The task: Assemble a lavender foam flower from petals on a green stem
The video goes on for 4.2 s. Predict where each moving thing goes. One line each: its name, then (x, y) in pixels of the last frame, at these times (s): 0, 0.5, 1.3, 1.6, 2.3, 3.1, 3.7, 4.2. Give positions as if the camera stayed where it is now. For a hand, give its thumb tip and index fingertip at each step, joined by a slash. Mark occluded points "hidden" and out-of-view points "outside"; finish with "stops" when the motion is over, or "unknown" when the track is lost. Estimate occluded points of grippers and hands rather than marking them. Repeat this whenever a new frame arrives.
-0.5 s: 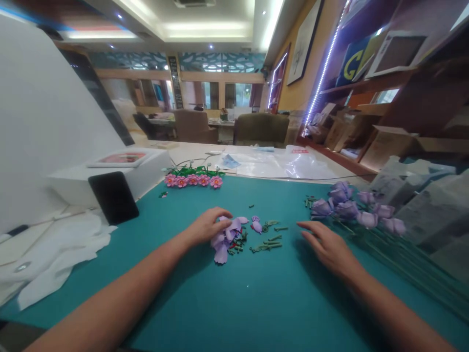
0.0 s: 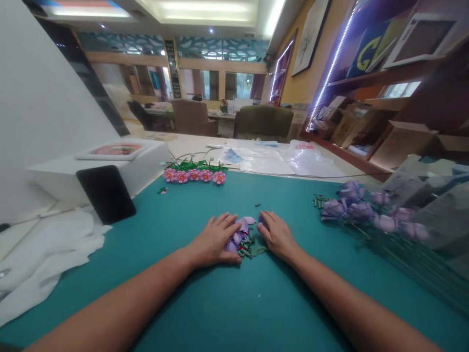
pile of lavender petals: (237, 236) (226, 232) (218, 237) stops
bunch of short green stem pieces: (257, 248) (246, 251) stops
small green flower connector: hidden hidden (262, 223) (241, 218) (221, 216) (228, 220) (232, 222) (233, 226)
left hand: (240, 265)/(242, 225) (226, 256)/(230, 220) (220, 213)/(223, 218) (226, 220)/(232, 218) (224, 211)/(227, 215) (226, 222)/(233, 225) (229, 226)/(235, 225) (230, 228)/(232, 232)
right hand: (257, 226)/(258, 214) (258, 212)/(252, 212) (267, 227)/(265, 230) (241, 221)/(244, 223) (251, 231)/(247, 235) (241, 223)/(242, 224) (236, 221)/(234, 224) (238, 221)/(235, 227)

